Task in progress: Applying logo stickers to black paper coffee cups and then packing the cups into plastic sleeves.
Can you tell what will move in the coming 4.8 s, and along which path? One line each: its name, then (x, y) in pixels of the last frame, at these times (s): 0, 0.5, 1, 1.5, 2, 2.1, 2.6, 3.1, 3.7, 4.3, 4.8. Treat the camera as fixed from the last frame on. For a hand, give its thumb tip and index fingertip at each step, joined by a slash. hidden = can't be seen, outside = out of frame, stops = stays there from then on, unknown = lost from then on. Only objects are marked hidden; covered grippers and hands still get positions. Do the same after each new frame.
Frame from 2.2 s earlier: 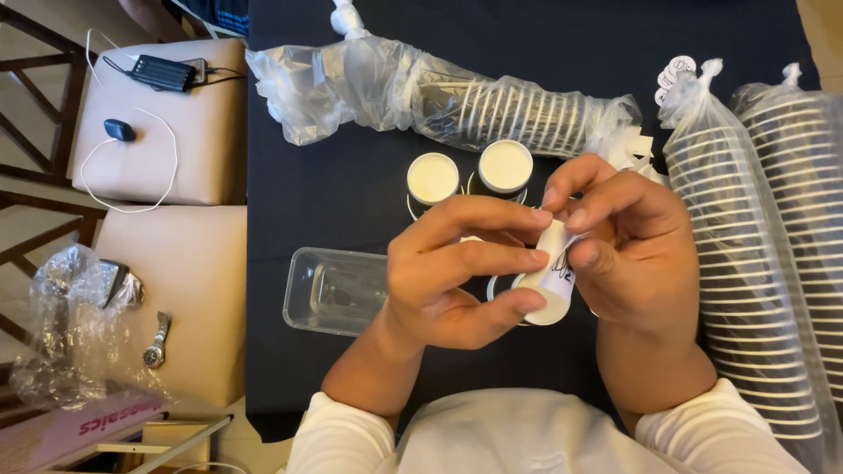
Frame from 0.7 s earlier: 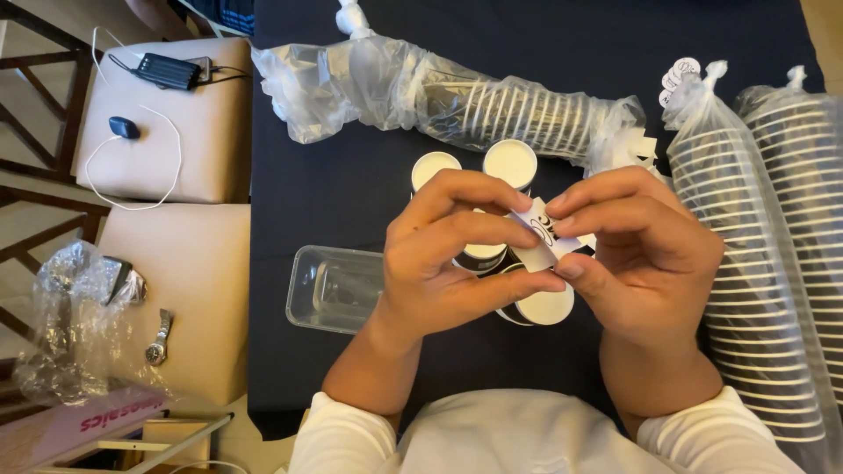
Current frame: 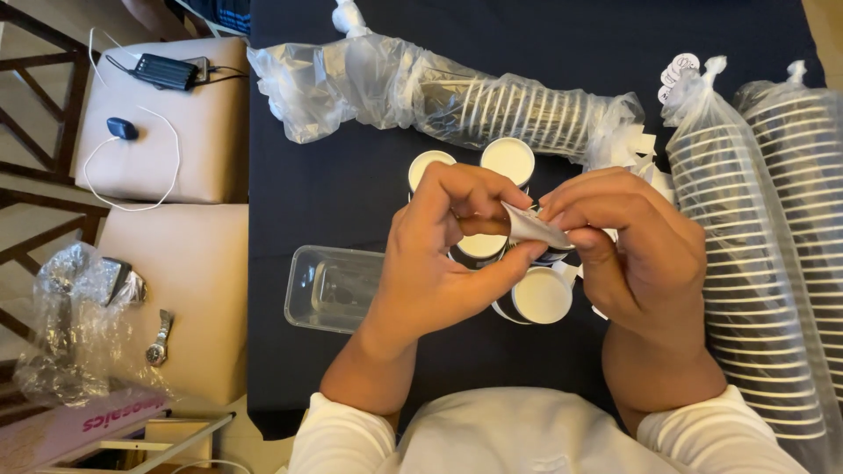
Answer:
white logo sticker: (537, 228) (543, 233) (551, 219) (553, 200) (543, 204) (547, 207) (550, 218) (553, 224) (560, 246) (560, 264) (549, 274)
left hand: (541, 245)/(484, 214) (542, 237)/(535, 220) (548, 231)/(532, 213) (538, 218)/(534, 195) (536, 213)/(533, 197) (541, 213)/(536, 197) (535, 222)/(530, 205) (547, 231)/(544, 212) (553, 258)/(546, 235) (552, 262)/(552, 259) (527, 266)/(538, 243)
right hand: (576, 232)/(565, 222) (582, 240)/(579, 209) (572, 225)/(598, 195) (555, 196)/(604, 179) (550, 203)/(591, 183) (553, 208)/(595, 185) (556, 224)/(594, 197) (558, 235)/(598, 208) (563, 244)/(614, 226) (568, 264)/(632, 269) (604, 306)/(583, 218)

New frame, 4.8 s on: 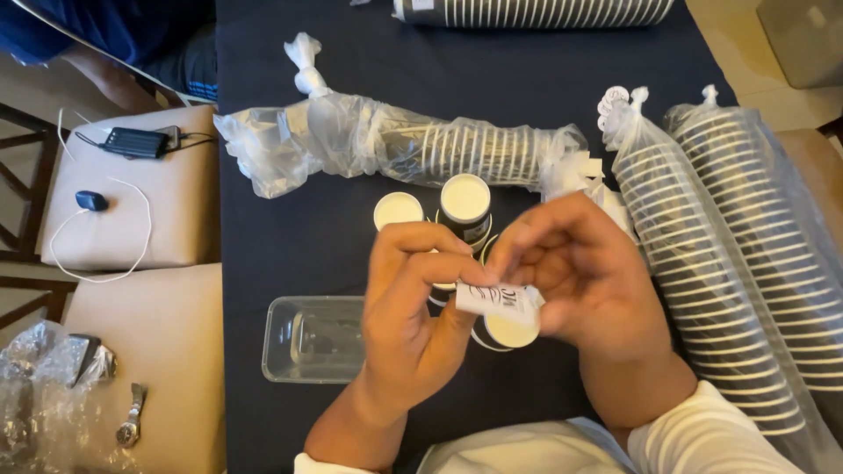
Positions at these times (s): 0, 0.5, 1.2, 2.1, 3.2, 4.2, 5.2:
white logo sticker: (498, 300) (501, 282) (580, 233) (593, 216) (604, 212) (557, 192) (571, 291)
stack of black paper cups: (507, 329) (507, 329) (507, 329) (507, 329) (507, 329) (507, 329) (457, 377)
left hand: (473, 295)/(486, 272) (484, 283)/(469, 246) (519, 386)/(530, 303) (473, 346)/(479, 254) (468, 346)/(483, 277) (410, 254)/(405, 203) (477, 366)/(395, 338)
right hand: (548, 324)/(525, 245) (521, 294)/(487, 242) (581, 240)/(572, 235) (597, 223)/(597, 206) (611, 223)/(617, 202) (561, 201)/(568, 184) (567, 296)/(574, 293)

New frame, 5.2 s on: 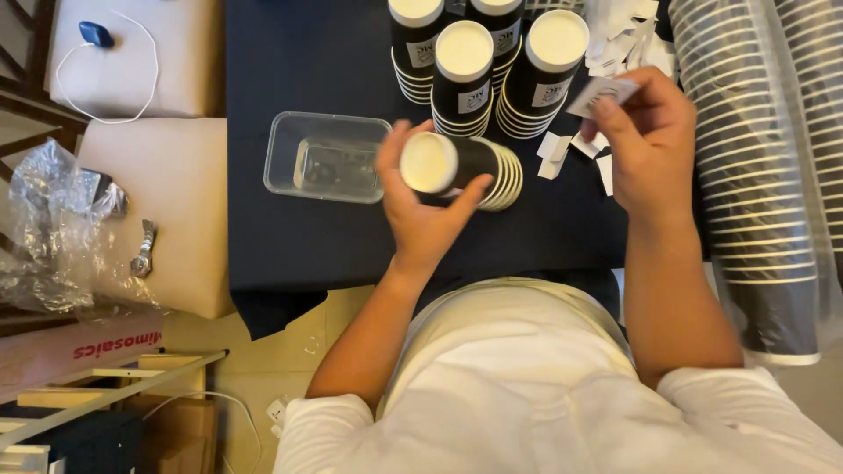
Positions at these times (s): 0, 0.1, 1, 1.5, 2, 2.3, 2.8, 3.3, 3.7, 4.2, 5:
white logo sticker: (602, 96) (610, 113) (614, 134) (563, 139) (554, 163) (553, 175) (551, 182) (528, 200) (395, 174) (366, 154) (366, 154)
stack of black paper cups: (464, 170) (458, 175) (532, 196) (471, 153) (487, 139) (489, 135) (500, 141) (490, 138) (490, 138) (490, 138) (479, 142)
left hand: (486, 175)/(403, 128) (467, 174)/(386, 129) (520, 241)/(501, 191) (500, 183)/(451, 128) (521, 162)/(495, 124) (511, 163)/(465, 120) (508, 182)/(471, 121) (494, 213)/(461, 171) (393, 176)/(391, 159) (451, 168)/(427, 124) (487, 164)/(439, 126)
right hand: (597, 99)/(605, 102) (602, 116)/(609, 121) (609, 132)/(613, 134) (560, 146)/(581, 116) (568, 158)/(567, 145) (564, 164)/(556, 144) (559, 167)/(549, 159) (541, 190)/(550, 178) (488, 207)/(495, 194) (498, 169)/(546, 107) (486, 172)/(517, 109)

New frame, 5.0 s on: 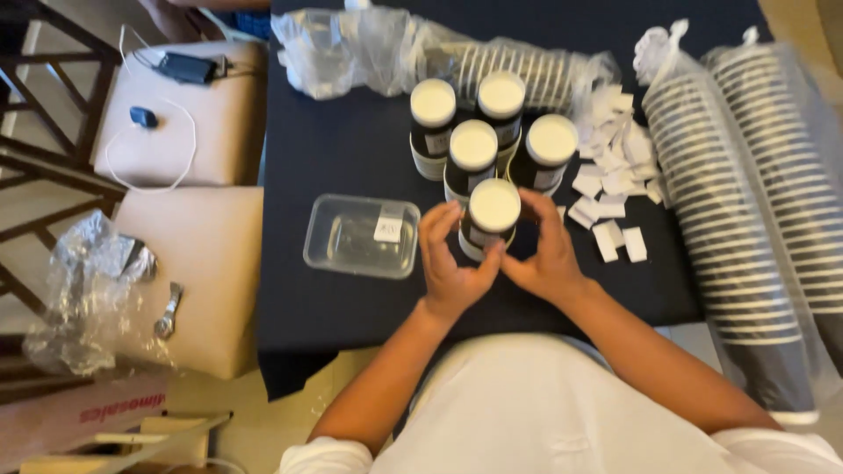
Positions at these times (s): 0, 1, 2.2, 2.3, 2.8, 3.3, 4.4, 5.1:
stack of black paper cups: (490, 220) (494, 238) (499, 238) (499, 237) (591, 198) (551, 147) (545, 157) (547, 159)
stack of black paper cups: (543, 154) (543, 154) (543, 154) (543, 154) (543, 154) (543, 154) (525, 195) (525, 196)
stack of black paper cups: (470, 158) (470, 158) (470, 158) (470, 158) (470, 158) (470, 158) (474, 188) (474, 193)
left hand: (499, 240)/(458, 211) (518, 253)/(484, 208) (528, 255)/(487, 198) (520, 259)/(488, 198) (485, 231)/(452, 205) (494, 213)/(434, 179) (500, 211)/(452, 176) (502, 203)/(449, 166)
right hand: (496, 243)/(521, 193) (489, 262)/(513, 206) (490, 268)/(503, 204) (483, 273)/(505, 203) (538, 235)/(575, 169) (519, 184)/(579, 119) (517, 202)/(551, 154) (514, 205)/(550, 158)

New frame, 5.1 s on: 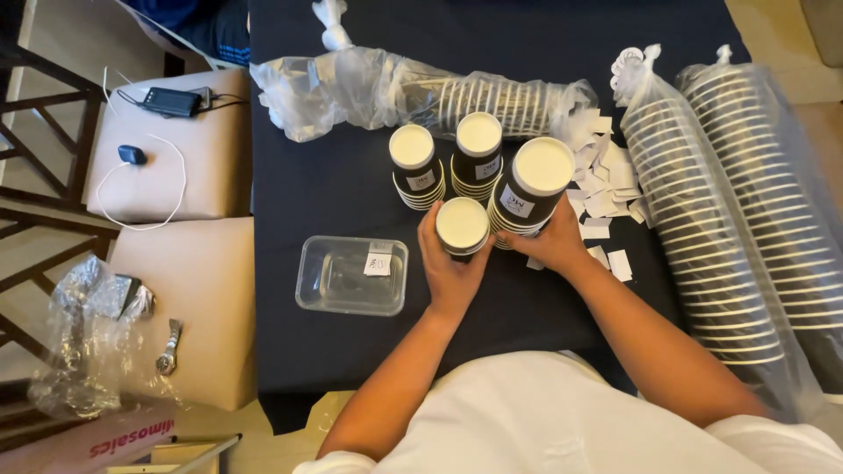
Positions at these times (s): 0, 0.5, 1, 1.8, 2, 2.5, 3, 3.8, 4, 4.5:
stack of black paper cups: (533, 186) (540, 182) (547, 179) (529, 229) (530, 228) (530, 233) (531, 228) (543, 224) stops
stack of black paper cups: (512, 226) (516, 228) (513, 233) (501, 261) (500, 259) (499, 262) (500, 260) (507, 254) stops
stack of black paper cups: (462, 229) (451, 214) (417, 129) (451, 228) (452, 224) (453, 223) (455, 223) (463, 237) stops
stack of black paper cups: (416, 165) (416, 165) (416, 165) (449, 267) (449, 261) (449, 260) (451, 259) (456, 271) stops
clear plastic container: (352, 275) (352, 275) (352, 275) (360, 296) (365, 296) (341, 244) stops
left hand: (490, 236)/(436, 204) (493, 233)/(427, 202) (450, 163)/(394, 132) (479, 277)/(423, 214) (485, 293)/(415, 236) (476, 294)/(407, 209) (483, 265)/(437, 215) (483, 286)/(444, 228) (482, 281)/(444, 227) (481, 279)/(444, 226)
right hand: (503, 233)/(536, 185) (510, 231)/(541, 182) (508, 234)/(535, 179) (532, 291)/(541, 194) (512, 288)/(524, 195) (500, 284)/(515, 201) (497, 280)/(511, 208) (511, 277)/(518, 225) stops

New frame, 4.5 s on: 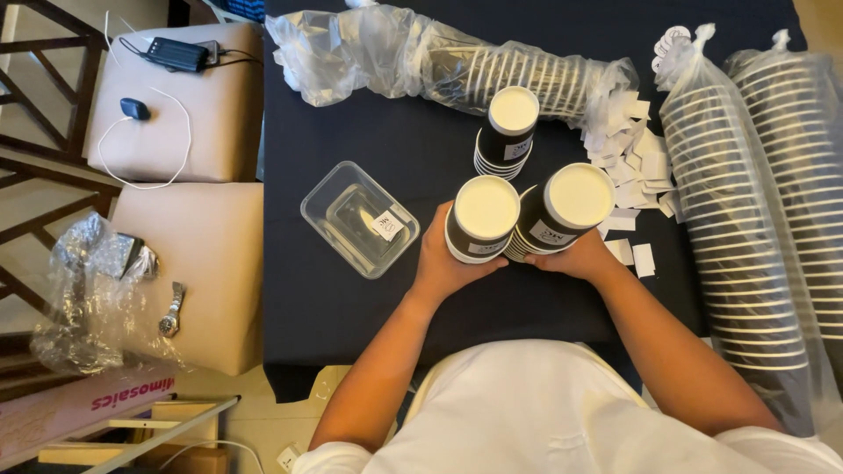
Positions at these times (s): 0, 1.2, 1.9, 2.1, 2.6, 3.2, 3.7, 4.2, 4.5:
stack of black paper cups: (566, 208) (561, 195) (566, 187) (566, 193) (565, 210) (632, 191) (658, 156) (669, 225) (616, 225)
stack of black paper cups: (526, 238) (526, 233) (532, 231) (530, 236) (527, 240) (562, 219) (592, 201) (559, 259) (531, 254)
stack of black paper cups: (482, 217) (483, 218) (483, 219) (483, 219) (483, 219) (505, 230) (452, 282) (396, 315) (407, 304)
stack of black paper cups: (472, 253) (473, 256) (474, 255) (474, 255) (474, 255) (494, 246) (433, 297) (340, 336) (350, 328)
stack of black paper cups: (507, 130) (507, 130) (513, 128) (511, 140) (396, 137) (538, 227) (513, 255) (470, 296) (471, 282)
left hand: (499, 265)/(464, 207) (431, 189)/(487, 177) (524, 172)/(513, 103) (523, 177)/(517, 116) (441, 202)/(369, 105) (547, 282)/(514, 186) (474, 333)/(446, 261) (453, 332)/(432, 276) (463, 317)/(439, 260)
right hand: (523, 261)/(535, 214) (526, 249)/(534, 200) (525, 246)/(536, 192) (527, 251)/(537, 197) (529, 260)/(538, 193) (547, 255)/(560, 196) (585, 234)/(594, 181) (608, 250)/(597, 228) (568, 241)/(557, 224)

